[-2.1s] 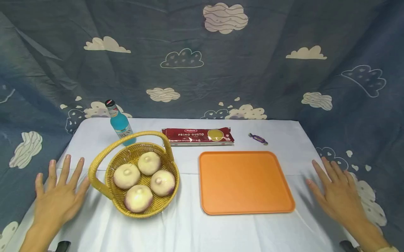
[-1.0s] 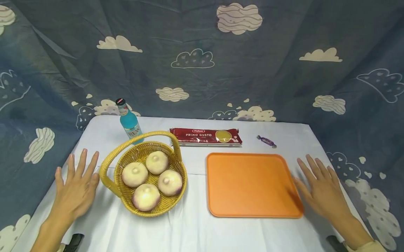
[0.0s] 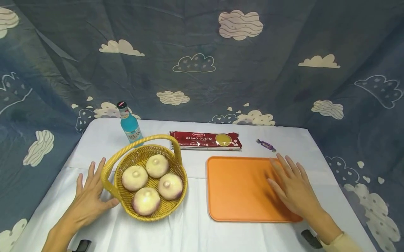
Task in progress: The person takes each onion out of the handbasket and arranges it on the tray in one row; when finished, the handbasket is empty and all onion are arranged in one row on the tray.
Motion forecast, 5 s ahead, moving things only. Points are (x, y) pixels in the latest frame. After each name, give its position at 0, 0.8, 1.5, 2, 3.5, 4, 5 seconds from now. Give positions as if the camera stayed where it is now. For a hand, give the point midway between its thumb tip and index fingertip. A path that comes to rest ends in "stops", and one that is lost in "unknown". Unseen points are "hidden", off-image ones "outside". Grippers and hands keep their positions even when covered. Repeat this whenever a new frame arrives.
left hand: (125, 179) (136, 186) (134, 183) stops
right hand: (274, 169) (251, 170) (227, 171) (203, 175) (166, 187) (167, 188) (169, 189)

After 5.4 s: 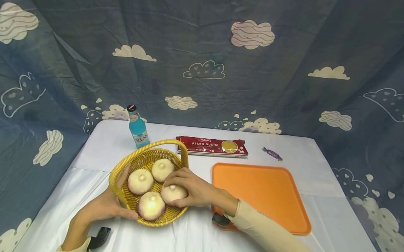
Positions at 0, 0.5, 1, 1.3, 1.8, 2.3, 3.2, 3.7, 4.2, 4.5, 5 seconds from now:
white and purple onion: (174, 193) (176, 191) (186, 190) (194, 188) (208, 184) (218, 180) (226, 184) stops
right hand: (174, 194) (177, 192) (187, 191) (196, 189) (210, 185) (219, 182) (226, 184) stops

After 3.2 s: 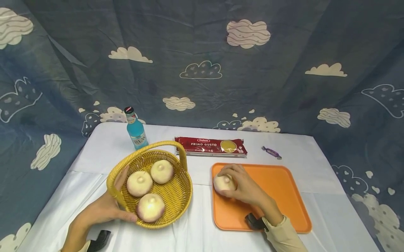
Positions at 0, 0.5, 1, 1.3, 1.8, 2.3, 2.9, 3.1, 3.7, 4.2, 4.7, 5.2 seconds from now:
right hand: (225, 184) (223, 186) (222, 186) (222, 185) (222, 184) (215, 184) (198, 191) (191, 194) (174, 195) (165, 197) (158, 201) (155, 204)

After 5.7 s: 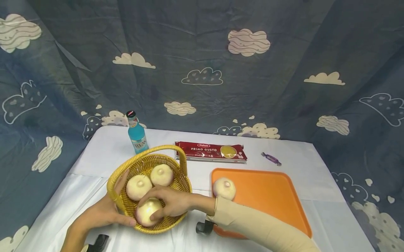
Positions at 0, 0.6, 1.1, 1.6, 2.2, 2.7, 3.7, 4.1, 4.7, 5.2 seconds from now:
white and purple onion: (150, 212) (149, 212) (150, 207) (154, 202) (161, 201) (174, 198) (205, 188) (218, 186) (231, 181) (240, 182)
right hand: (152, 212) (152, 211) (153, 207) (157, 201) (166, 199) (179, 196) (211, 187) (223, 185) (237, 180) (246, 179)

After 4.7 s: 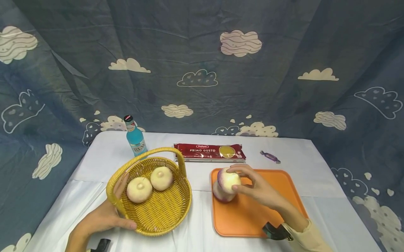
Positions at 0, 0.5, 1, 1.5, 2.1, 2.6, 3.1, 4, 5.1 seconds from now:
white and purple onion: (229, 181) (238, 181) (247, 180) (248, 182) (247, 186) stops
right hand: (235, 179) (244, 178) (252, 176) (253, 179) (249, 183) (249, 183) (250, 183) (239, 175) (217, 179)

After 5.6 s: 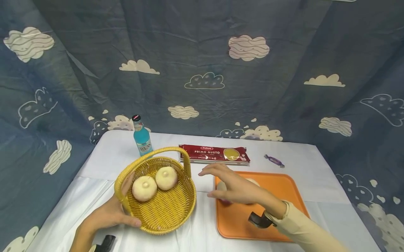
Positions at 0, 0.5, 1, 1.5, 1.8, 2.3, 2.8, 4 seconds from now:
right hand: (209, 184) (194, 187) (177, 190) (168, 184) (166, 181) (165, 178) (165, 179) (167, 183)

